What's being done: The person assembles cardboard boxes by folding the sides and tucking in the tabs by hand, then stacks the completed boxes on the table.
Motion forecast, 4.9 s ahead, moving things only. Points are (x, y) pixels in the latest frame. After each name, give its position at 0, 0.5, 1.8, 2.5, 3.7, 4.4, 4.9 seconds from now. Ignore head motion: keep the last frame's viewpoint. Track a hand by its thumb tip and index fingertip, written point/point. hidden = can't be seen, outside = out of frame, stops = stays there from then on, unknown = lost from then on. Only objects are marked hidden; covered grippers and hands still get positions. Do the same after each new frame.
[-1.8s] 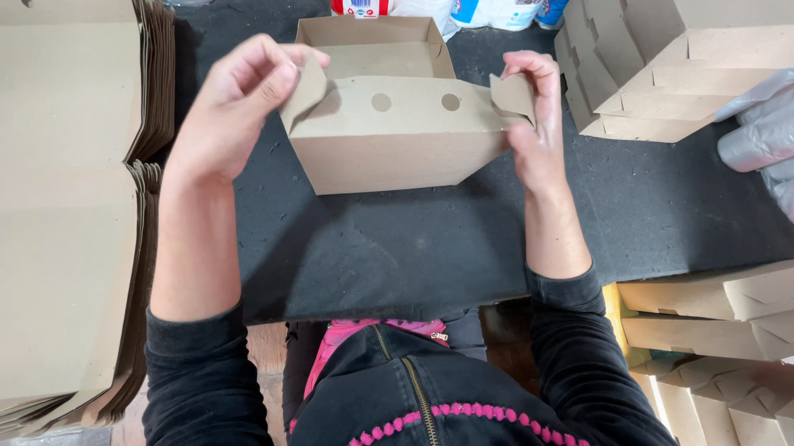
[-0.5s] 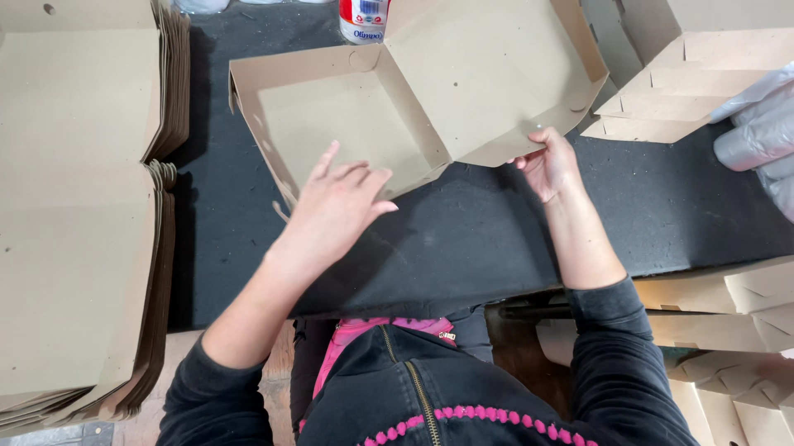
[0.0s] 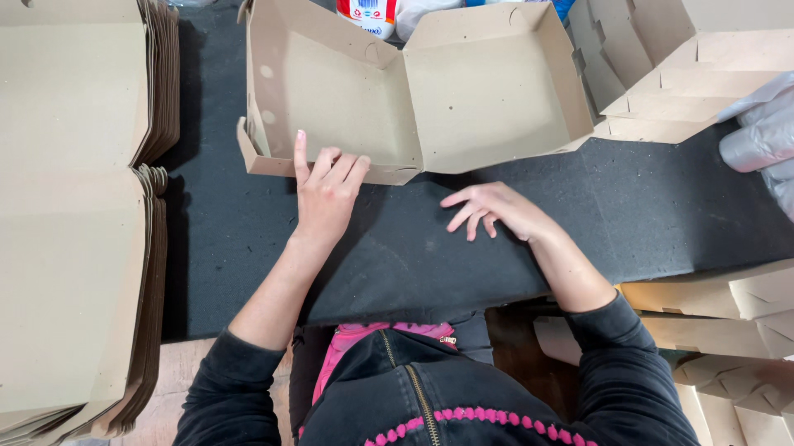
brown cardboard clamshell box: (409, 99) (406, 98) (342, 116) (351, 118) (355, 114) (400, 115) (384, 116)
left hand: (361, 163)/(362, 160) (356, 162)/(358, 158) (381, 201)/(382, 186) (410, 191)/(422, 172) (420, 199)/(422, 183) (411, 122)/(400, 96) (405, 6)/outside
right hand: (476, 187)/(445, 197) (404, 177)/(399, 171) (450, 181)/(445, 176) (498, 164)/(498, 160) (512, 137)/(527, 128) (597, 92)/(608, 59) (636, 74)/(649, 27)

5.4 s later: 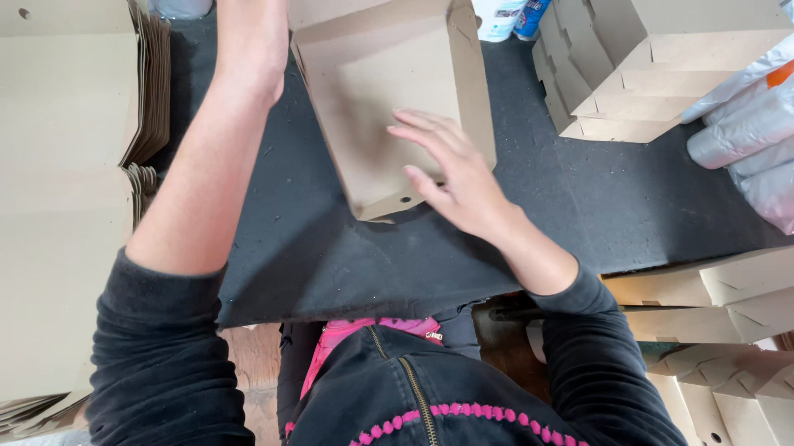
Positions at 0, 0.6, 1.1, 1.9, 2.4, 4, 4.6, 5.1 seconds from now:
brown cardboard clamshell box: (340, 114) (314, 116) (315, 120) (373, 130) (375, 128) (375, 119) (414, 104) (444, 93)
right hand: (411, 171)/(390, 131) (404, 188)/(405, 187) (403, 180)/(406, 185) (482, 186)/(482, 189) (349, 208)/(340, 203) (384, 59)/(407, 30) unknown

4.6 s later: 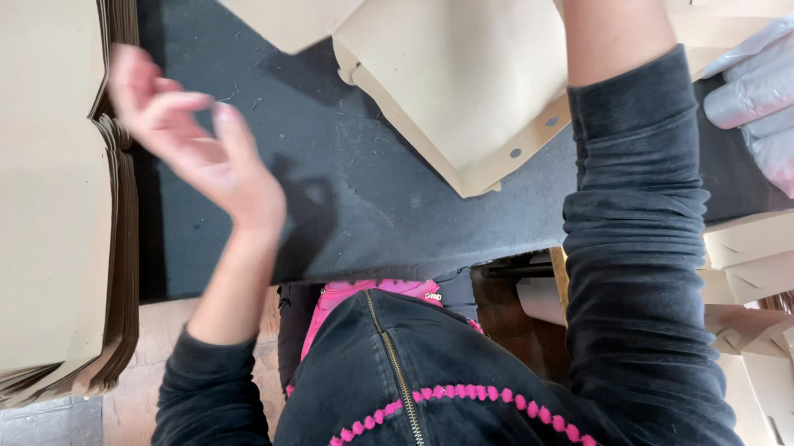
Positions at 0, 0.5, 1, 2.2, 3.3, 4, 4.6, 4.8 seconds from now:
brown cardboard clamshell box: (419, 52) (454, 38) (201, 84) outside (9, 97) stops
left hand: (222, 103)/(217, 98) (376, 178)/(368, 143) outside outside unknown

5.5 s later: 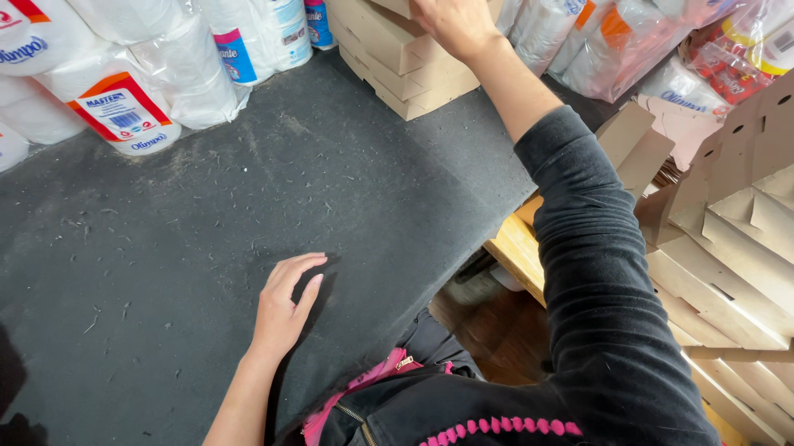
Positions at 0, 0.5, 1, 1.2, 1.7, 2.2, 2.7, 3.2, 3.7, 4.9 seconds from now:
brown cardboard clamshell box: (337, 51) (205, 106) (179, 256) (181, 239) (153, 239) (137, 262) (139, 266) (155, 261) (155, 260) (127, 275)
left hand: (317, 277)/(326, 260) (249, 266)/(237, 247) (194, 247)/(206, 237) (210, 237)/(197, 223) (208, 238)/(196, 237) (115, 308)/(41, 261) (130, 312)/(67, 278) (133, 311)/(71, 277) (139, 313)/(79, 277) (15, 314)/(24, 341)

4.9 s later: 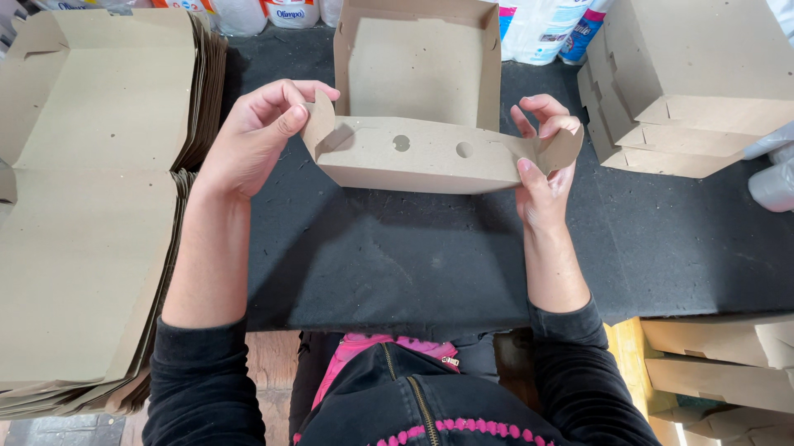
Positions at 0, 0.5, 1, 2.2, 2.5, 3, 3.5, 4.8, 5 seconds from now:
brown cardboard clamshell box: (419, 118) (424, 153) (422, 163) (435, 124) (423, 136) (419, 139) (421, 140) (376, 148) (376, 150)
left hand: (310, 108)/(297, 129) (353, 208)/(363, 166) (332, 263)/(335, 253) (358, 164)/(348, 168) (342, 151)/(333, 159) (352, 161)/(336, 166) (352, 157)/(333, 162) (439, 222)/(447, 206) (438, 222)/(448, 205)
right hand: (523, 160)/(541, 136) (549, 91)/(552, 70) (533, 82)/(539, 118) (525, 159)/(511, 161) (451, 212)/(444, 201) (421, 202)/(420, 198) (427, 202)/(426, 206) (572, 178)/(545, 194) (541, 178)/(527, 190)

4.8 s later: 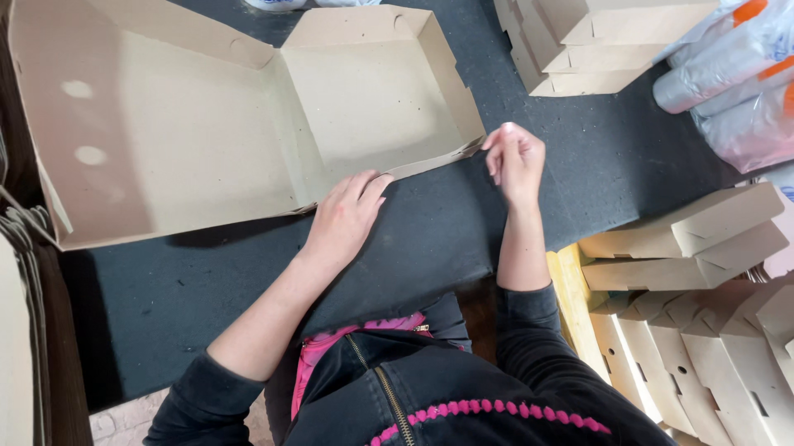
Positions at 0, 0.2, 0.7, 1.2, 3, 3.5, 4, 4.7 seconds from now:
brown cardboard clamshell box: (285, 124) (286, 126) (287, 127) (290, 124) hidden hidden (335, 130) (280, 101)
left hand: (381, 197)/(386, 177) (380, 197)/(387, 177) (380, 197)/(385, 175) (402, 201)/(413, 181) unknown
right hand: (510, 122)/(485, 144) (480, 128)/(466, 142) (481, 127)/(464, 149) (459, 154)/(461, 155) (558, 134)/(531, 132) (539, 138)/(544, 125) (343, 318)/(306, 240) (401, 165)/(402, 168)

